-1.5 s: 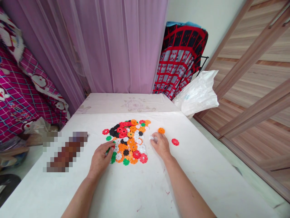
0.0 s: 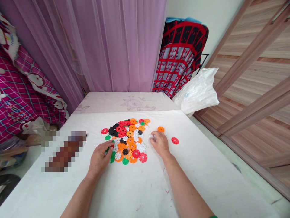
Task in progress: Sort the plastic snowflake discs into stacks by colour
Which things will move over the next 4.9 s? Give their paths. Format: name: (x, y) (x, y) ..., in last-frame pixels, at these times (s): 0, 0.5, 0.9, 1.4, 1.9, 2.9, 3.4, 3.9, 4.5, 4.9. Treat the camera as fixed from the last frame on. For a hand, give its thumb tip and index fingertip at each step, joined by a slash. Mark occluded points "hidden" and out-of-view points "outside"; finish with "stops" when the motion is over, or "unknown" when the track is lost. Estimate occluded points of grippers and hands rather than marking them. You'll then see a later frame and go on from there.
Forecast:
right hand: (152, 138)/(151, 135) (152, 134)/(151, 132) (147, 128)/(146, 127) (152, 138)/(152, 135) (151, 139)/(150, 135) (143, 139)/(143, 136) (148, 135)/(147, 133) (152, 138)/(151, 135) (152, 138)/(151, 133) (144, 149)/(141, 146)

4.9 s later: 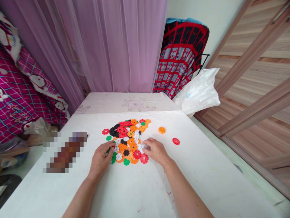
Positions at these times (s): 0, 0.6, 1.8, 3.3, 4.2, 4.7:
right hand: (145, 150)/(142, 146) (153, 138)/(153, 132) (153, 139)/(150, 137) (154, 139)/(151, 133) (140, 148)/(138, 145) (155, 137)/(154, 134)

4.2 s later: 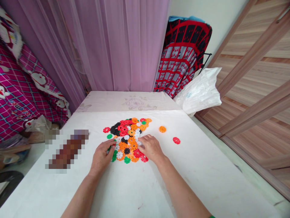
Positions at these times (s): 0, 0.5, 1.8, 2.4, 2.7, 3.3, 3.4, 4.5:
red snowflake disc: (145, 158) (145, 158) (145, 158) (145, 158) (145, 158) (145, 158) (144, 158) (176, 139)
right hand: (141, 147)/(138, 143) (156, 136)/(154, 133) (146, 146)/(145, 142) (155, 137)/(153, 131) (154, 137)/(152, 130) (151, 142)/(149, 138) (147, 156)/(145, 152) (176, 141)/(175, 138)

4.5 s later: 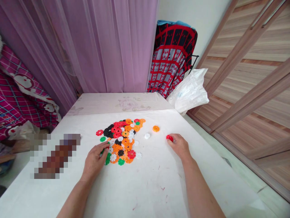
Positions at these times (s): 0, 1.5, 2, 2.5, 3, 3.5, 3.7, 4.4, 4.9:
stack of red discs: (170, 139) (165, 133) stops
red snowflake disc: (131, 154) (131, 154) (134, 151) (165, 131) stops
right hand: (169, 139)/(168, 137) (148, 143)/(147, 144) (134, 153)/(135, 150) (165, 133)/(165, 130) stops

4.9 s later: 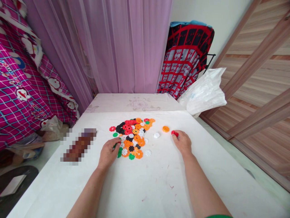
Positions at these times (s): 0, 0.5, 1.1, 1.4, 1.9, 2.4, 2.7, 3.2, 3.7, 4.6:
pile of mixed-colour discs: (132, 137) (132, 137) (132, 136) (132, 137) (131, 133) (131, 133) (131, 131) (132, 126) stops
left hand: (119, 143)/(121, 141) (119, 143)/(122, 141) (126, 150)/(126, 141) (124, 147)/(123, 139) (126, 143)/(120, 133) (125, 151)/(115, 138) (130, 144)/(121, 132) (129, 135)/(122, 125) (127, 141)/(122, 131) (126, 138)/(123, 129)
right hand: (174, 134)/(174, 133) (178, 134)/(175, 131) (137, 143)/(134, 140) (138, 150)/(136, 147) (139, 141)/(138, 139) (144, 156)/(141, 156) (140, 151)/(136, 147) (136, 144)/(133, 142) (143, 144)/(140, 144) (145, 133)/(145, 130)

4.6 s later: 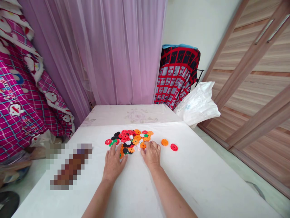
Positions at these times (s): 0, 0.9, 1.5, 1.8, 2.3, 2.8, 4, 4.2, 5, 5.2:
orange snowflake disc: (143, 145) (164, 141) stops
right hand: (143, 148)/(143, 144) (165, 142)/(165, 141) (165, 142)/(164, 142) (148, 151)/(148, 153) (145, 153)/(143, 154) (145, 155)/(144, 153) (156, 152)/(155, 143) (156, 152)/(155, 144) (161, 152)/(161, 145) (169, 146)/(167, 145)

